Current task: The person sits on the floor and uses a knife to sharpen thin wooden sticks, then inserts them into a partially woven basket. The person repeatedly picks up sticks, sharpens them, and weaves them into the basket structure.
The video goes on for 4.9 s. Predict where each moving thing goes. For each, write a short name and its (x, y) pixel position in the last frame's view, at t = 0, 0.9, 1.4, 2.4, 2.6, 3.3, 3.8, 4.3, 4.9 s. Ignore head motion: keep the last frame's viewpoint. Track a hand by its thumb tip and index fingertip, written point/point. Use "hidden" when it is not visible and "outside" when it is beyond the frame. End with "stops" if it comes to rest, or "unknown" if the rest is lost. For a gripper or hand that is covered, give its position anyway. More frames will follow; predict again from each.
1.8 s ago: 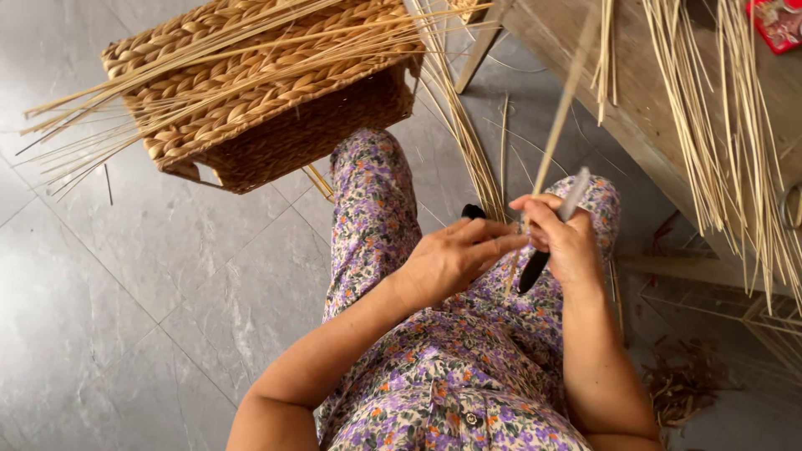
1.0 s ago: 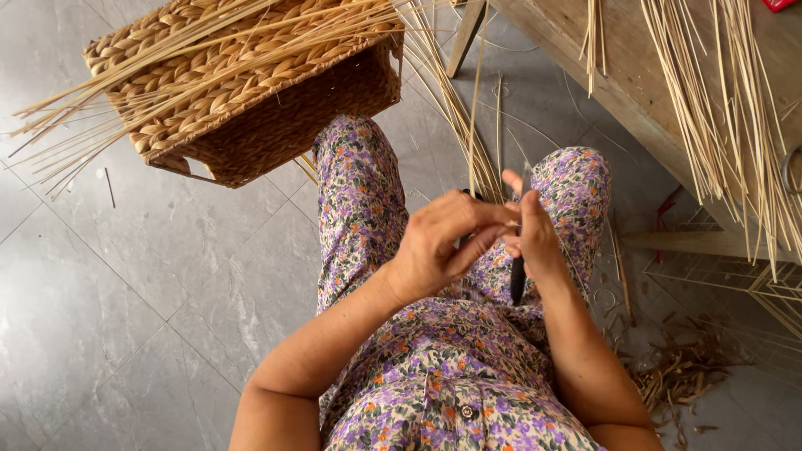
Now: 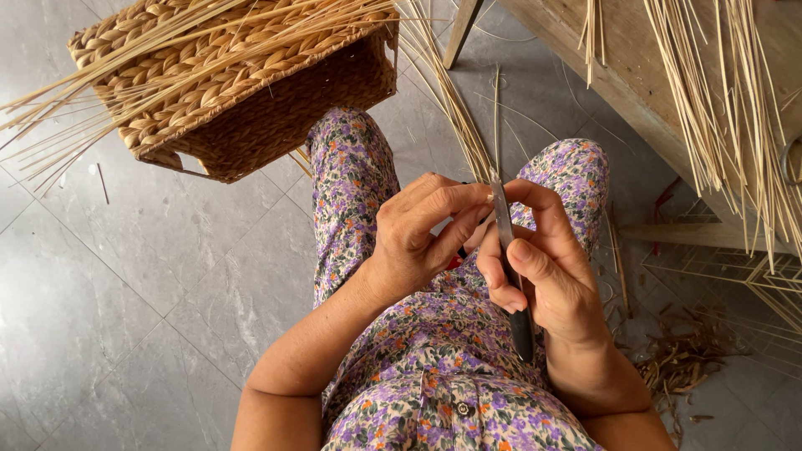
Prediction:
black-handled knife: (511, 266) (513, 251) (507, 246) (507, 261) (506, 261) (506, 260) (498, 248) stops
thin bamboo stick: (490, 198) (493, 191) (488, 182) (488, 188) (487, 186) (486, 188) (485, 174) (487, 181) (484, 182)
left hand: (481, 212)/(485, 190) (484, 208)/(487, 184) (481, 192)/(484, 170) (481, 195)/(483, 175) (479, 195)/(482, 175) (477, 197)/(481, 179) (479, 185)/(476, 170) stops
right hand: (522, 242)/(504, 187) (522, 221)/(506, 180) (519, 210)/(503, 170) (517, 233)/(497, 182) (516, 233)/(495, 183) (514, 232)/(496, 188) (517, 221)/(497, 170) (516, 231)/(500, 174) (508, 230)/(492, 177)

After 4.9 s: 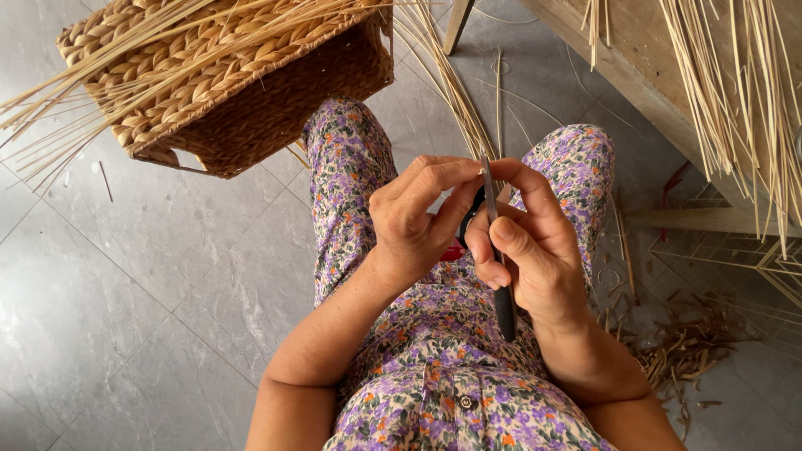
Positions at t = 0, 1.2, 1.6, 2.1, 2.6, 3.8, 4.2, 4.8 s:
black-handled knife: (497, 246) (501, 240) (500, 243) (495, 245) (500, 240) (492, 240) (479, 237) (479, 237)
thin bamboo stick: (481, 172) (480, 161) (479, 161) (468, 161) (474, 153) (465, 152) (431, 143) (432, 130)
left hand: (474, 179)/(474, 164) (475, 170)/(469, 160) (474, 169)/(468, 158) (465, 168)/(456, 154) (463, 172)/(462, 152) (470, 155)/(470, 142) (423, 94)/(397, 32) (422, 55)/(436, 52)
right hand: (507, 221)/(490, 166) (518, 215)/(493, 156) (515, 215)/(490, 155) (503, 210)/(481, 154) (508, 204)/(486, 151) (474, 205)/(458, 166) (452, 195)/(439, 171) (450, 196)/(438, 179)

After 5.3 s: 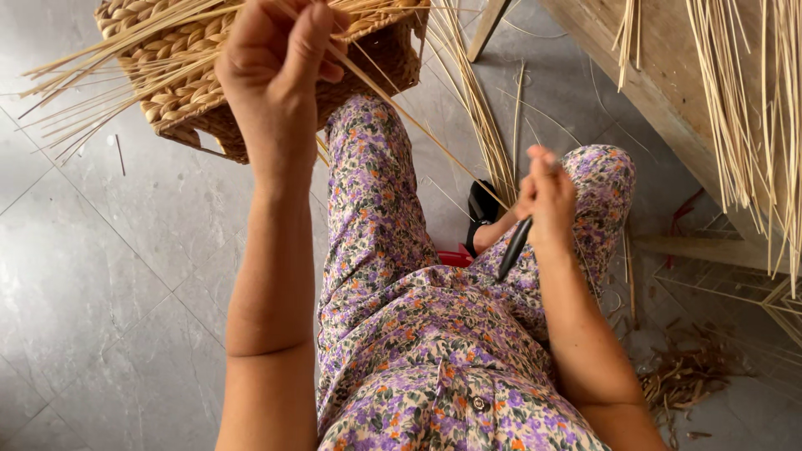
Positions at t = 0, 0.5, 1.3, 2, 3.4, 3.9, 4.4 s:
black-handled knife: (529, 219) (451, 144) (357, 106) (558, 132) (491, 167) (460, 191) (487, 95)
thin bamboo stick: (399, 109) (329, 131) (214, 127) (237, 146) (383, 165) (416, 179) (325, 81)
left hand: (308, 8)/(318, 12) (296, 102)/(295, 84) (254, 129)/(248, 108) (104, 153)/(94, 121) (304, 142)/(276, 106) (331, 133)/(324, 119) (75, 171)/(10, 166)
right hand: (533, 163)/(525, 159) (411, 133)/(419, 129) (337, 102)/(339, 101) (526, 132)/(526, 126) (461, 161)/(452, 144) (433, 188)/(434, 185) (461, 95)/(465, 92)

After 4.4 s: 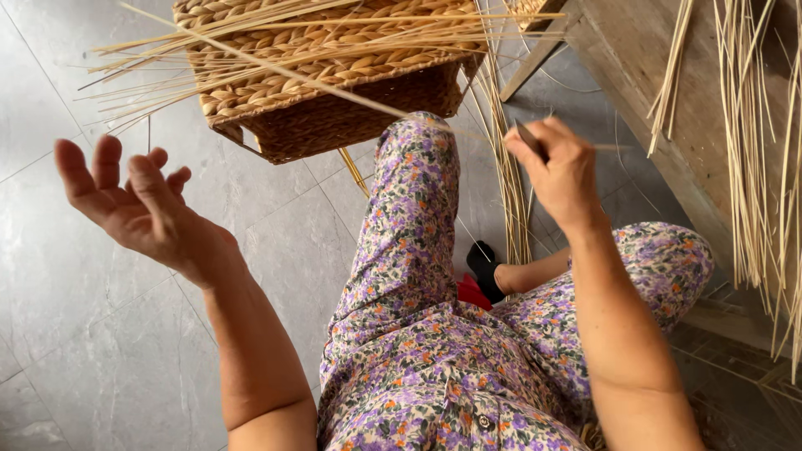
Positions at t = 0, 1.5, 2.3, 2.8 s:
black-handled knife: (535, 147) (678, 217) (602, 300) (591, 290)
thin bamboo stick: (382, 108) outside (630, 178) (572, 209)
left hand: (141, 161)/(81, 147) (339, 45)/(343, 28) (578, 164)/(590, 109) (563, 316)/(601, 319)
right hand: (510, 142)/(514, 140) (741, 171)/(731, 134) (586, 269)/(562, 278) (584, 265)/(556, 267)

